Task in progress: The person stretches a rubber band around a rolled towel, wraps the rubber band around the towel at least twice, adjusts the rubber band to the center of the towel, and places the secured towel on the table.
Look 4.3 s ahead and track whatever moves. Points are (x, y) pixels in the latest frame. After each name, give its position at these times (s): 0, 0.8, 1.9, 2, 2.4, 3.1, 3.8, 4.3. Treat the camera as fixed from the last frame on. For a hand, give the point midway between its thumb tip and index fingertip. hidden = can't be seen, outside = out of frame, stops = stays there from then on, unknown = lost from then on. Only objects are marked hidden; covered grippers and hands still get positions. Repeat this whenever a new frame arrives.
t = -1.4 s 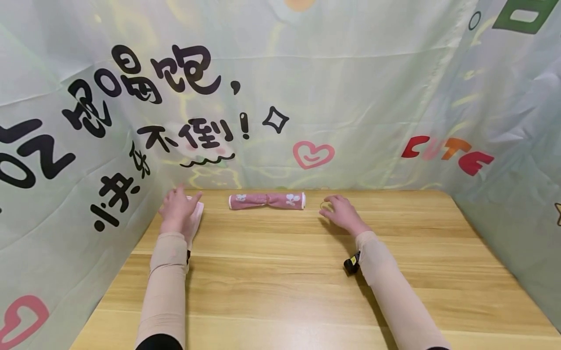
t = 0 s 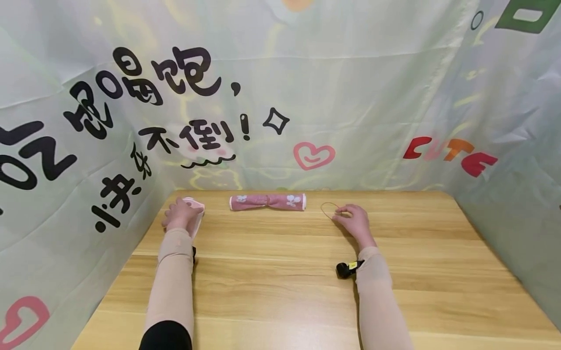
light pink rolled towel: (195, 223) (196, 221) (191, 220) (192, 218) (177, 225) (184, 225) (200, 224) (214, 224)
thin tan rubber band: (330, 210) (331, 210) (331, 210) (331, 210) (332, 210) (339, 211) (350, 211) (352, 213)
left hand: (194, 205) (192, 212) (194, 198) (194, 197) (198, 192) (209, 193) (224, 196) (239, 198)
right hand: (341, 215) (344, 220) (347, 219) (347, 219) (347, 218) (351, 213) (359, 206) (362, 200)

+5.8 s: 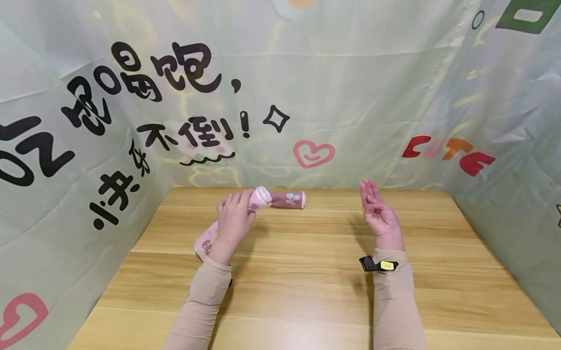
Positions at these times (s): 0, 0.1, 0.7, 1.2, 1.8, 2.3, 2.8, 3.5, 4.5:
light pink rolled towel: (230, 224) (230, 224) (239, 225) (252, 225) (269, 221) (278, 222) (286, 222) (289, 223) (297, 220)
thin tan rubber band: (372, 202) (373, 201) (371, 201) (363, 203) (344, 200) (327, 198) (316, 200) (312, 202) hidden
left hand: (256, 202) (257, 202) (266, 206) (280, 207) (298, 203) (310, 205) (315, 206) (319, 206) (323, 212)
right hand: (376, 188) (379, 186) (386, 187) (373, 186) (342, 194) (324, 200) (316, 202) (314, 206) (324, 209)

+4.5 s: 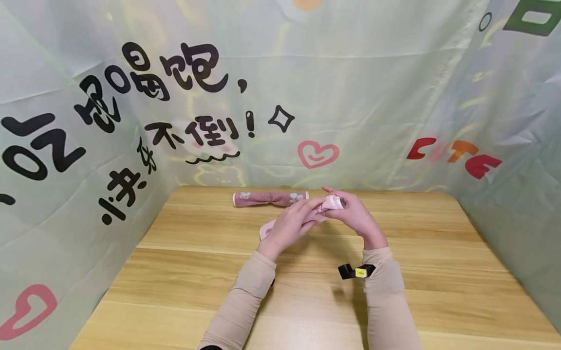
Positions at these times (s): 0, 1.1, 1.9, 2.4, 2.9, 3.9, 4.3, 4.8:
light pink rolled towel: (301, 219) (284, 211) (284, 215) (285, 216) (277, 216) (275, 207) (280, 215) (279, 223)
thin tan rubber band: hidden (297, 205) (297, 199) (297, 197) (278, 195) (292, 200) (299, 203) hidden
left hand: (326, 211) (297, 193) (287, 189) (290, 190) (279, 186) (284, 191) (296, 201) (297, 210)
right hand: (327, 209) (304, 218) (327, 197) (317, 190) (282, 210) (311, 189) (310, 196) (303, 201)

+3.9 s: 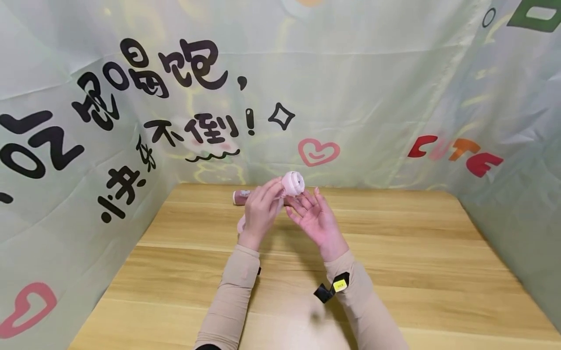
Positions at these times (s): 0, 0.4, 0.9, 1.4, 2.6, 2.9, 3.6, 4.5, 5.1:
light pink rolled towel: (275, 205) (280, 214) (279, 221) (273, 223) (271, 221) (273, 220) (281, 217) (291, 224) (300, 224)
thin tan rubber band: (292, 198) (299, 201) hidden hidden hidden (294, 210) (295, 202) (304, 197) (299, 194)
left hand: (284, 189) (297, 200) (297, 208) (295, 214) (292, 209) (293, 207) (293, 202) stops
right hand: (312, 187) (310, 194) (303, 200) (297, 207) (295, 213) (298, 212) (309, 202) (319, 192) (313, 198)

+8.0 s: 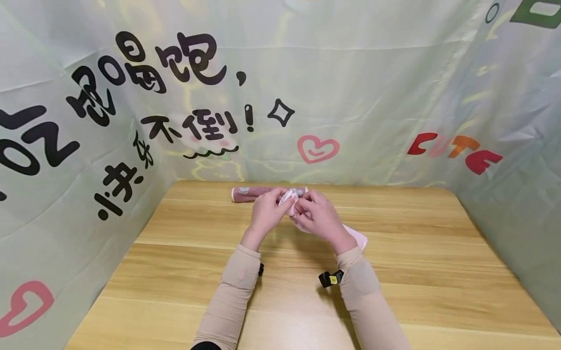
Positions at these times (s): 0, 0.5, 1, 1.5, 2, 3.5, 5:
light pink rolled towel: (319, 222) (312, 218) (310, 217) (313, 217) (312, 216) (307, 217) (302, 215)
left hand: (295, 196) (286, 193) (285, 193) (293, 191) (290, 197) (285, 195) (284, 201)

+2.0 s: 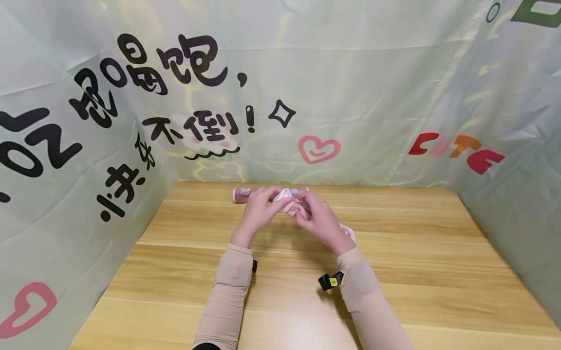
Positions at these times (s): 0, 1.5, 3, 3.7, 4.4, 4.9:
left hand: (292, 197) (287, 196) (286, 202) (295, 203) (297, 207) (297, 214)

